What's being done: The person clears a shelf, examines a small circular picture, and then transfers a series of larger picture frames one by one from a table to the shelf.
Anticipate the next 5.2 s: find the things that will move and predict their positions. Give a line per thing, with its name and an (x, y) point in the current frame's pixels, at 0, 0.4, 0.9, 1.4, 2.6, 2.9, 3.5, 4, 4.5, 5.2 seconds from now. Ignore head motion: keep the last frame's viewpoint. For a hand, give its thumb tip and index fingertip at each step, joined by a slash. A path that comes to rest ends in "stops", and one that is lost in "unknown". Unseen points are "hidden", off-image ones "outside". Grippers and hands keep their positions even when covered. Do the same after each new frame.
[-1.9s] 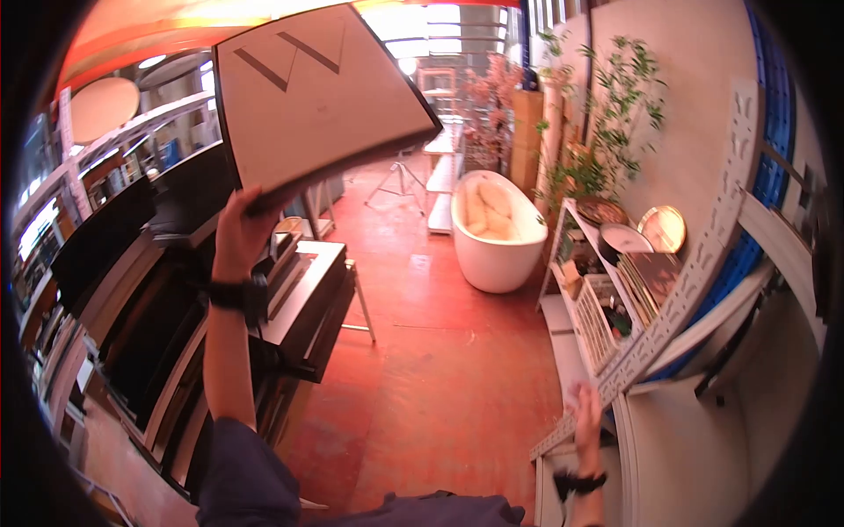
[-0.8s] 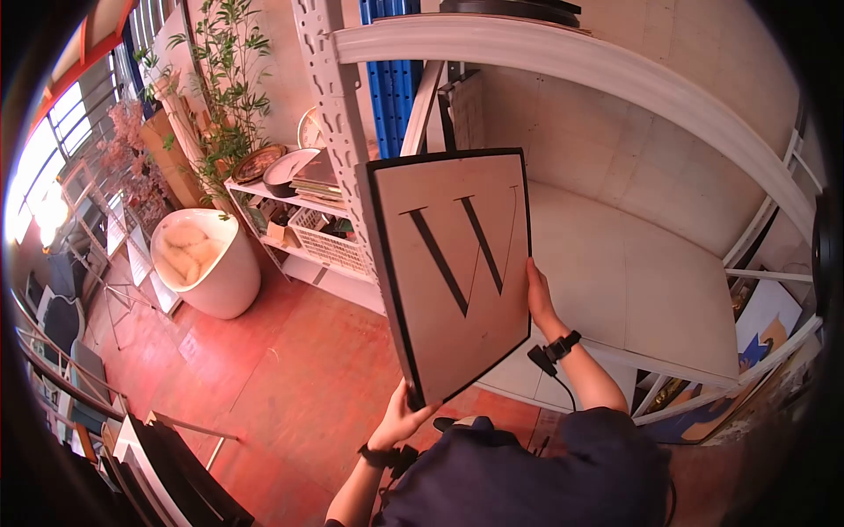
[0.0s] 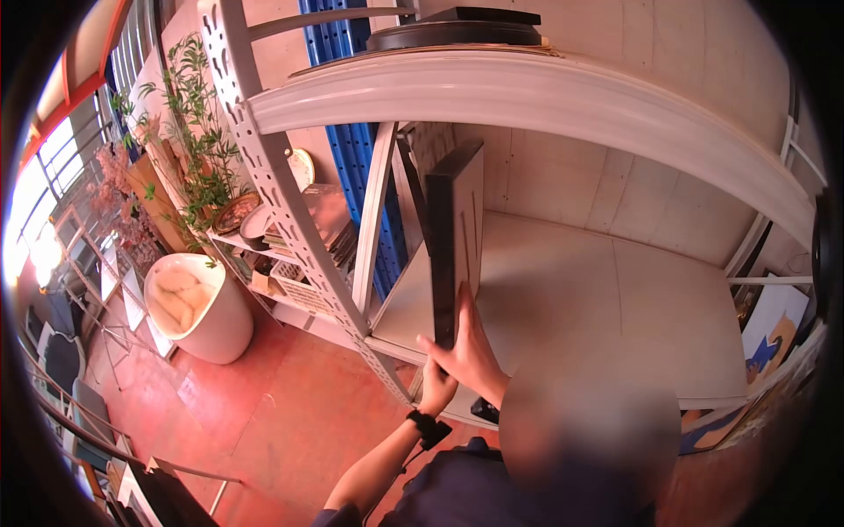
framed letter W print: (458, 237) (460, 194) (445, 193) (436, 188) hidden hidden hidden hidden hidden (437, 181)
left hand: (461, 365)/(446, 341) (447, 349)/(420, 319) (349, 468)/(327, 460) outside unknown
right hand: (430, 339)/(470, 286) (452, 261)/(475, 230) (437, 215)/(455, 191) (436, 222)/(458, 204) (420, 382)/(422, 364) (411, 392)/(406, 377) (287, 444)/(288, 445) unknown

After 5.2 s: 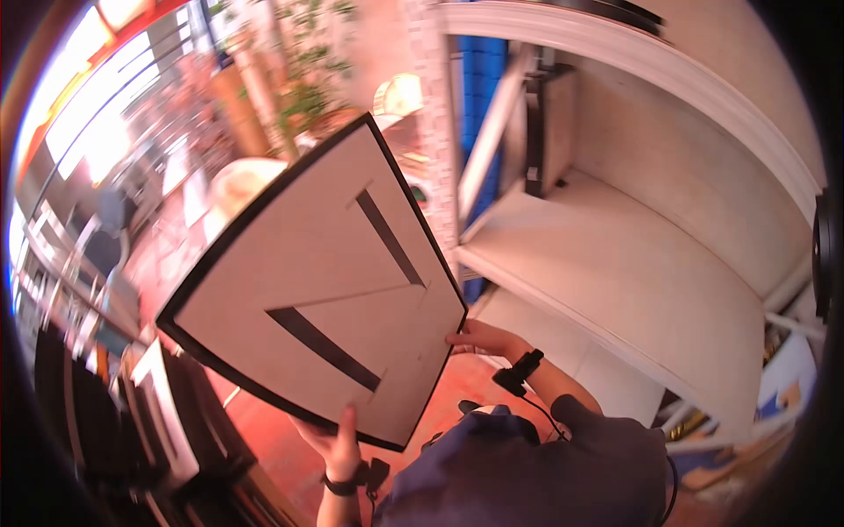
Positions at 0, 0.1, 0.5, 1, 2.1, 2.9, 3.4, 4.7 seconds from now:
framed letter N print: (336, 290) (395, 279) (554, 233) (607, 189) (556, 131) hidden hidden hidden
left hand: (343, 407)/(286, 386) (391, 398)/(335, 368) (520, 337)/(495, 298) (569, 268)/(561, 245) (354, 468)/(330, 467) unknown
right hand: (446, 335)/(433, 326) (484, 337)/(470, 330) (549, 335)/(575, 291) (564, 245)/(590, 228) (548, 135)/(554, 127) (454, 195)/(460, 170) (445, 247)/(446, 228) (280, 359)/(274, 367)

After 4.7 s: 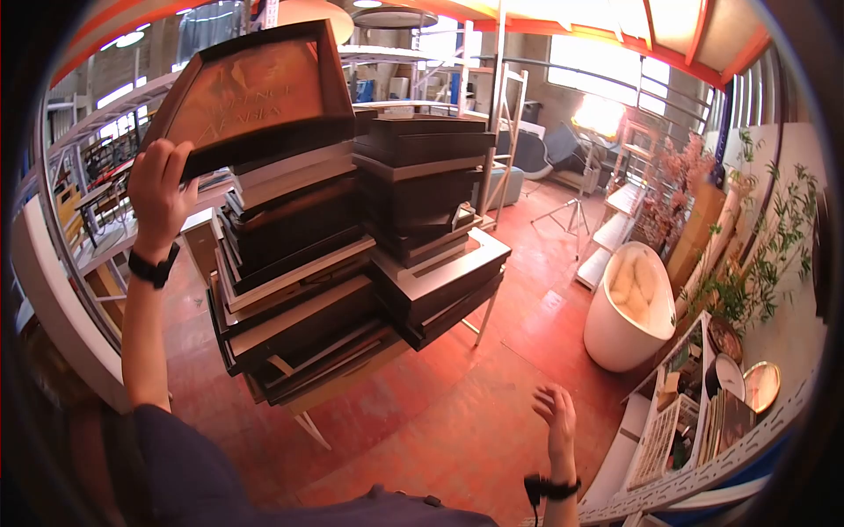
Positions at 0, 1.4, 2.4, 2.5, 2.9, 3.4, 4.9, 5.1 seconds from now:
black-framed orange poster: (251, 95) (624, 499) hidden hidden hidden hidden hidden hidden
left hand: (188, 177)/(190, 147) (565, 483)/(568, 475) outside outside (511, 479)/(526, 464) unknown
right hand: (561, 396)/(549, 389) outside unknown

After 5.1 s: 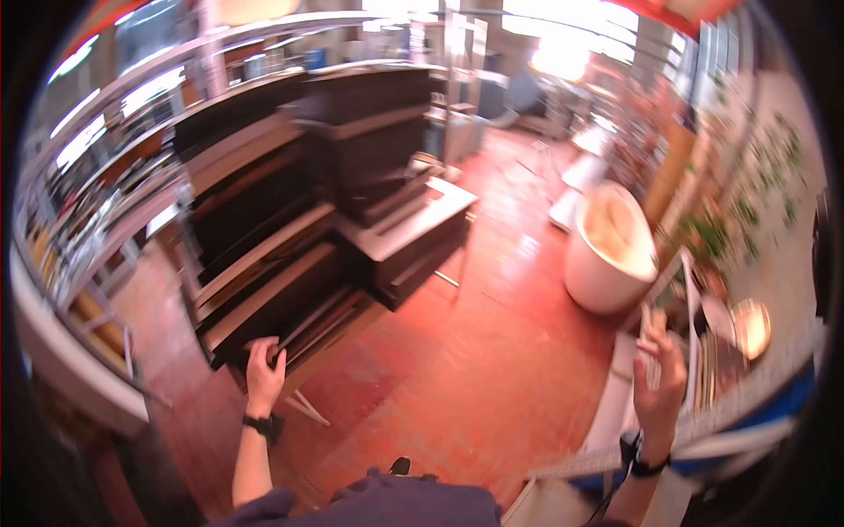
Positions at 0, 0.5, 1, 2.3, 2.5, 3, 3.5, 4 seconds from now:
black-framed dark portrait poster: (369, 82) (369, 82) (369, 82) (387, 76) (393, 74) (405, 79) (402, 81) (428, 70)
left hand: (282, 354)/(276, 342) (190, 132)/(181, 109) (202, 120)/(191, 117) (326, 87)/(343, 71) (337, 85)/(350, 66) (368, 98)/(369, 68) (370, 70)/(373, 74) (381, 91)/(389, 95)
right hand: (637, 367)/(653, 339) (531, 428)/(545, 414) (529, 470)/(539, 465) (520, 505)/(527, 507) (519, 498)/(526, 498) (520, 492)/(523, 492) (513, 498)/(516, 499) (520, 502)/(523, 501)

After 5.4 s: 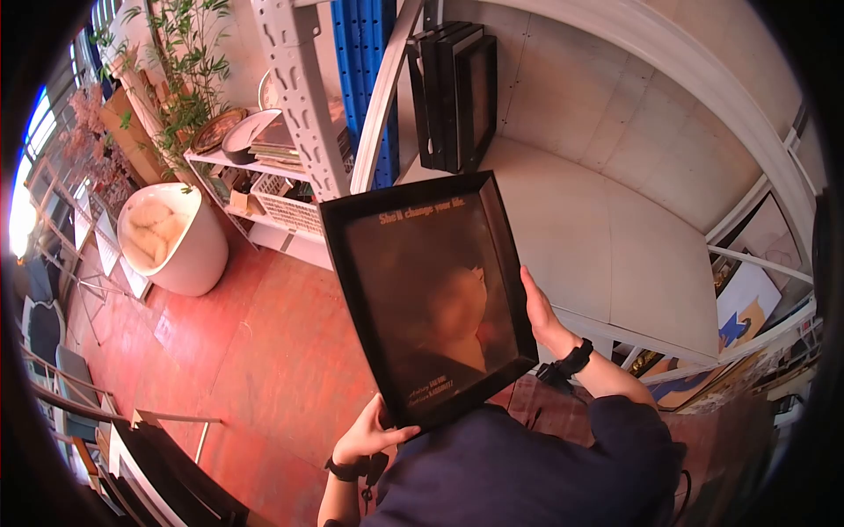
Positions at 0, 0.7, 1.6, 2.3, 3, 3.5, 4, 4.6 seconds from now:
black-framed dark portrait poster: (433, 298) (475, 197) (534, 152) (493, 145) hidden hidden hidden hidden
left hand: (418, 430)/(409, 388) (484, 302)/(469, 282) (500, 246)/(492, 209) (357, 354)/(333, 341) (298, 444)/(284, 445) unknown
right hand: (526, 266)/(505, 270) (538, 176)/(521, 180) (503, 184)/(518, 168) (472, 132)/(490, 117) (484, 137)/(501, 122) (341, 206)/(336, 177) (336, 323)/(326, 302) (331, 333)/(327, 319)

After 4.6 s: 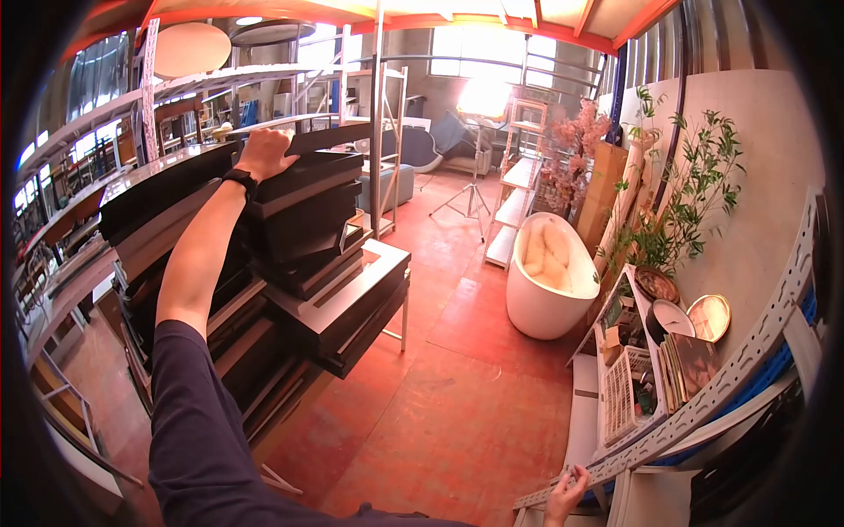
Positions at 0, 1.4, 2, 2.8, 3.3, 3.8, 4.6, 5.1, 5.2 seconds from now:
framed tree painting: (165, 182) (160, 180) (165, 178) (141, 153) (136, 137) (199, 267) (626, 489) (712, 505) (720, 505)
thin black picture frame: (310, 137) (296, 160) (296, 160) (296, 160) (296, 160) hidden hidden hidden hidden
left hand: (295, 159)/(282, 143) (119, 187)/(114, 185) (109, 192)/(115, 222) (103, 198)/(122, 203) (75, 205)/(88, 197) (146, 350)/(141, 328) (549, 498)/(565, 470) (688, 516)/(690, 508) (695, 519)/(698, 510)
right hand: (567, 473)/(576, 466) (217, 142)/(228, 169) (230, 139)/(238, 142) (185, 89)/(189, 90) (206, 88)/(206, 89) (403, 297)/(383, 279) outside outside outside

